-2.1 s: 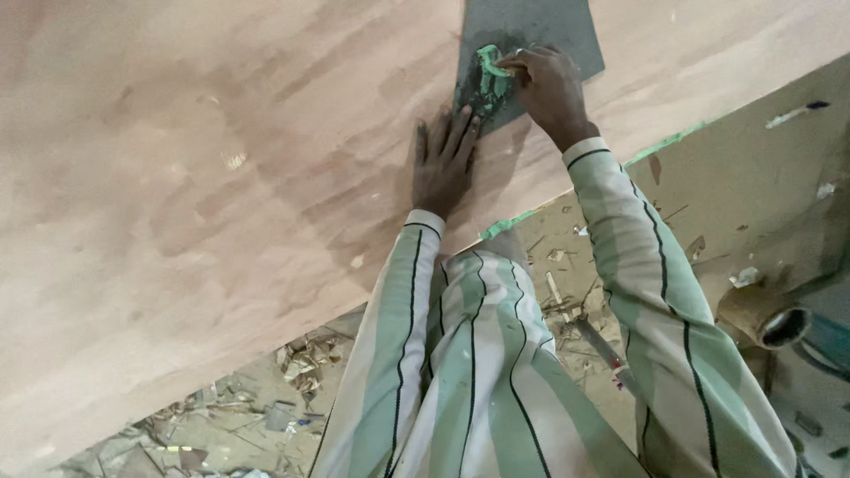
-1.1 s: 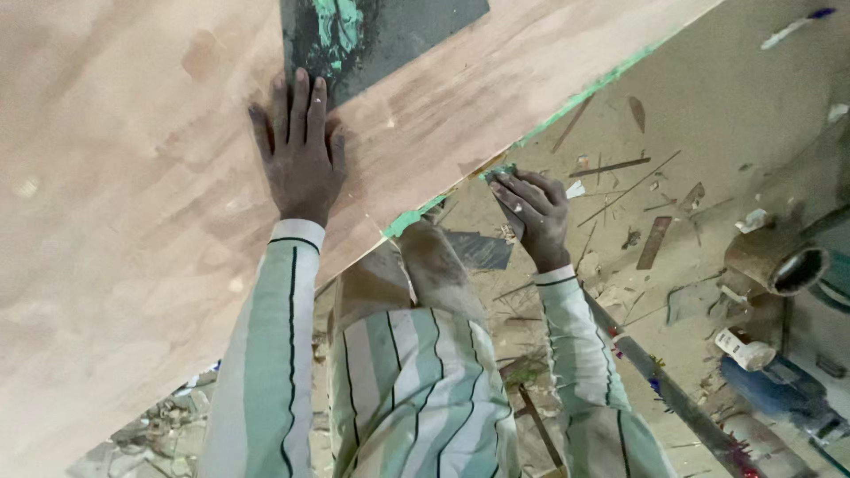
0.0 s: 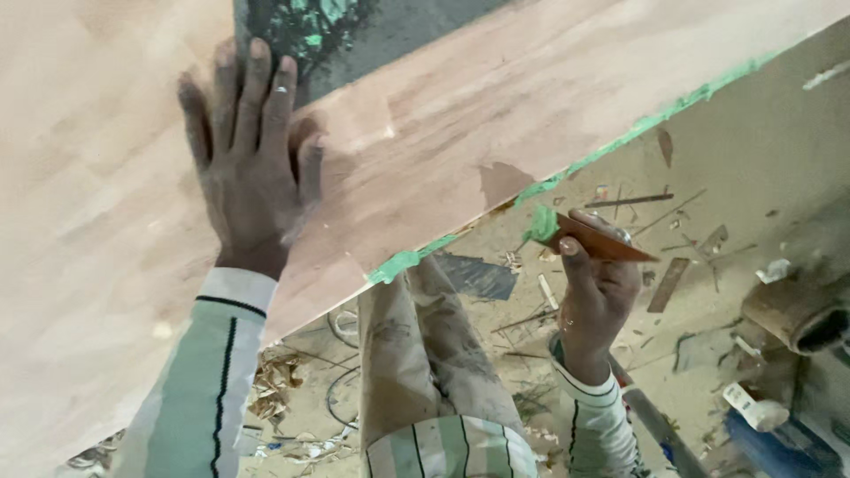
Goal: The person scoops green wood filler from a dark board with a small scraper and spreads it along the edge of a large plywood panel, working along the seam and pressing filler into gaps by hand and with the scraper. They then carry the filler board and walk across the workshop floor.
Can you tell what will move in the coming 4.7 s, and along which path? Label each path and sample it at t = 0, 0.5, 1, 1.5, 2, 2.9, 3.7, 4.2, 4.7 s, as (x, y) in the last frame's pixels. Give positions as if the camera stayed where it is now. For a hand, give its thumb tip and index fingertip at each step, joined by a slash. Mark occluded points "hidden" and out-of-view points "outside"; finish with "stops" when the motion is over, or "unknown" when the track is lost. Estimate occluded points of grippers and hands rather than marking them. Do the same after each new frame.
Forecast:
small pointed scraper: (588, 236) (485, 108) stops
left hand: (318, 127)/(285, 63) (324, 125)/(292, 66) (305, 124)/(272, 66) (301, 128)/(267, 67) stops
right hand: (564, 235)/(572, 216) (619, 154)/(631, 145) (543, 182)/(536, 175) (549, 180)/(534, 165) (516, 177)/(530, 168) (505, 207)/(518, 189) (543, 185)/(526, 182) (554, 176)/(524, 175) (537, 171)/(516, 177)

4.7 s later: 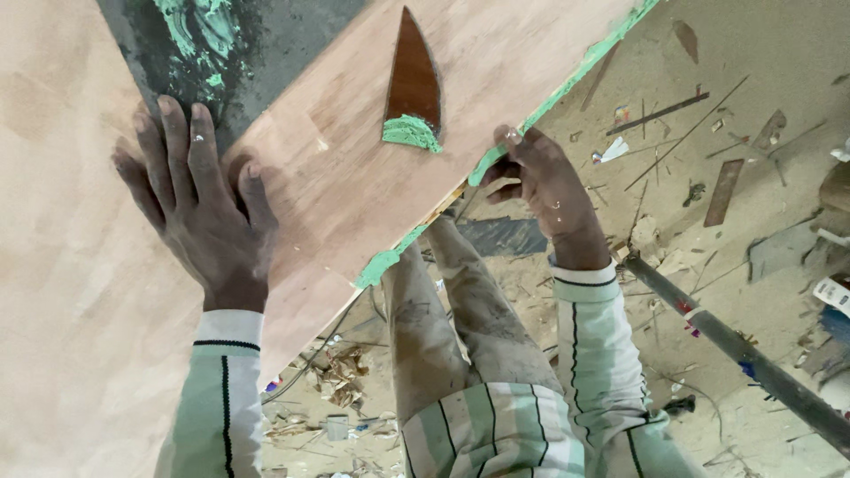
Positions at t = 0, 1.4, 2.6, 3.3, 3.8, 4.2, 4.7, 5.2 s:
left hand: (247, 156)/(200, 107) (250, 155)/(201, 107) (249, 153)/(201, 106) (257, 153)/(208, 104) (263, 147)/(214, 101) (264, 148)/(215, 102) (260, 154)/(218, 106) (273, 153)/(230, 105)
right hand: (508, 130)/(492, 140) (539, 138)/(505, 137) (540, 131)/(512, 130) (507, 161)/(513, 138) (503, 176)/(514, 142) (519, 181)/(510, 160) (500, 196)/(494, 193) (492, 196)/(494, 184)

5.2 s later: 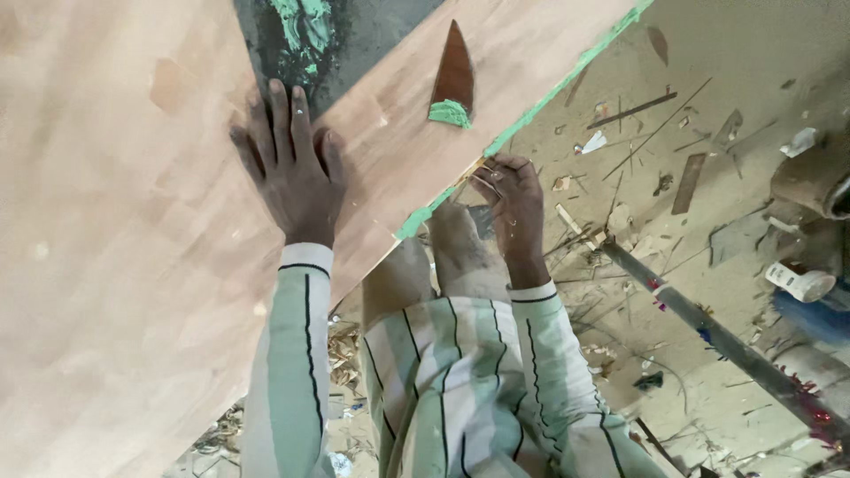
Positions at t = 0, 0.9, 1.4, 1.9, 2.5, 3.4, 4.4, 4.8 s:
small pointed scraper: (453, 81) (453, 81) (453, 81) (453, 81) (453, 81) (420, 101) (472, 198) (474, 194)
left hand: (326, 130)/(296, 89) (330, 111)/(296, 65) (327, 107)/(294, 60) (329, 103)/(291, 55) (330, 101)/(293, 53) (331, 111)/(298, 62) (316, 138)/(279, 99) (318, 142)/(274, 101)
right hand: (500, 170)/(500, 161) (483, 127)/(487, 126) (494, 124)/(485, 128) (488, 125)/(478, 125) (500, 110)/(514, 92) (380, 86)/(419, 53) (465, 214)/(461, 213) (461, 207)/(464, 202)

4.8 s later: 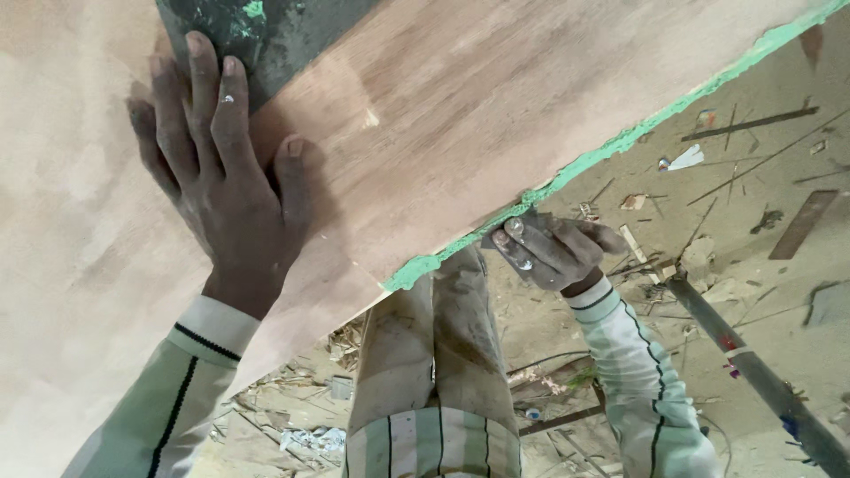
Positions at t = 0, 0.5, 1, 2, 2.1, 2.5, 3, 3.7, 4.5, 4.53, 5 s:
small pointed scraper: (518, 223) (522, 206) (593, 82) (559, 66) stops
left hand: (294, 133)/(229, 64) (297, 120)/(244, 58) (318, 96)/(264, 27) (317, 88)/(262, 7) (320, 86)/(262, 6) (319, 80)/(259, 1) (317, 79)/outside (321, 82)/(263, 7) (317, 80)/outside stops
right hand: (498, 236)/(501, 233) (532, 220)/(519, 201) (609, 124)/(603, 61) (523, 150)/(536, 151) (520, 146)/(532, 150) (546, 172)/(539, 158) (562, 173)/(559, 169) (620, 208)/(619, 229) (482, 200)/(508, 159) (488, 201)/(508, 159) (526, 156)/(516, 153)

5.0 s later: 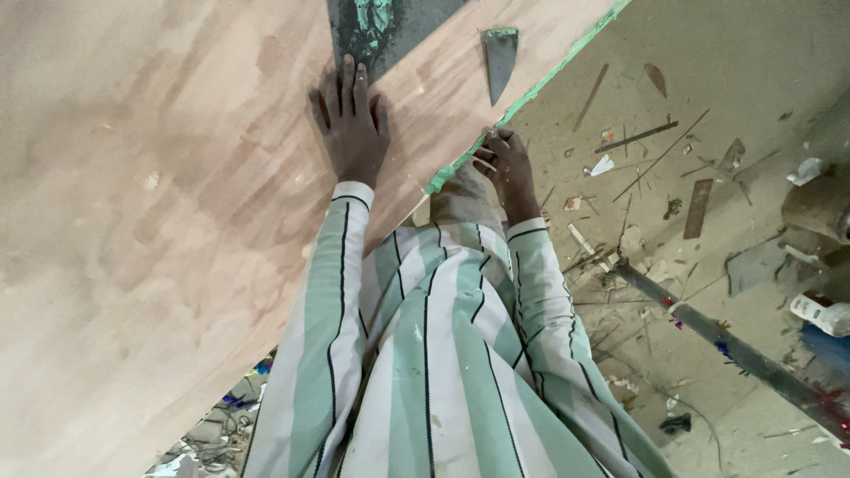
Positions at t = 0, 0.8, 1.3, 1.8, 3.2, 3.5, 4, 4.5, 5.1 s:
small pointed scraper: (499, 60) (499, 60) (499, 60) (499, 60) (499, 60) (499, 60) (495, 53) outside (413, 45)
right hand: (491, 117)/(485, 121) (501, 111)/(487, 116) (484, 122)/(484, 115) (499, 129)/(493, 123) (471, 135)/(462, 126) (536, 138)/(521, 146) (486, 57)/(515, 15) outside (421, 53)/(412, 46)

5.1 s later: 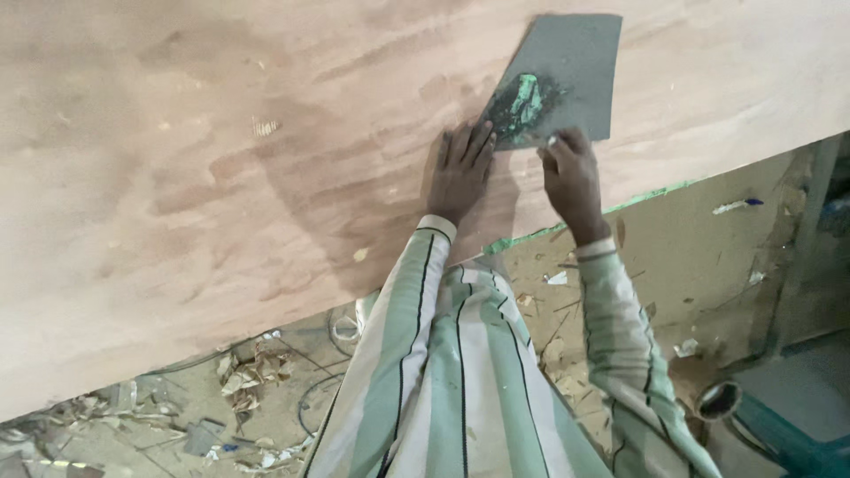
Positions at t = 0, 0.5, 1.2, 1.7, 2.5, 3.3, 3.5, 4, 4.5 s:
small pointed scraper: (545, 143) (561, 248) (519, 249) (507, 246) (565, 176) stops
left hand: (498, 150)/(498, 121) (490, 152)/(490, 124) (480, 146)/(485, 118) (468, 148)/(472, 120) (495, 143)/(499, 114) (487, 145)/(492, 117) stops
right hand: (540, 149)/(538, 141) (569, 255)/(569, 261) (533, 230)/(531, 224) (514, 227)/(519, 227) (586, 166)/(595, 161) (500, 258)/(515, 235) (494, 263)/(504, 239) (496, 271)/(506, 246) (493, 263)/(504, 239)

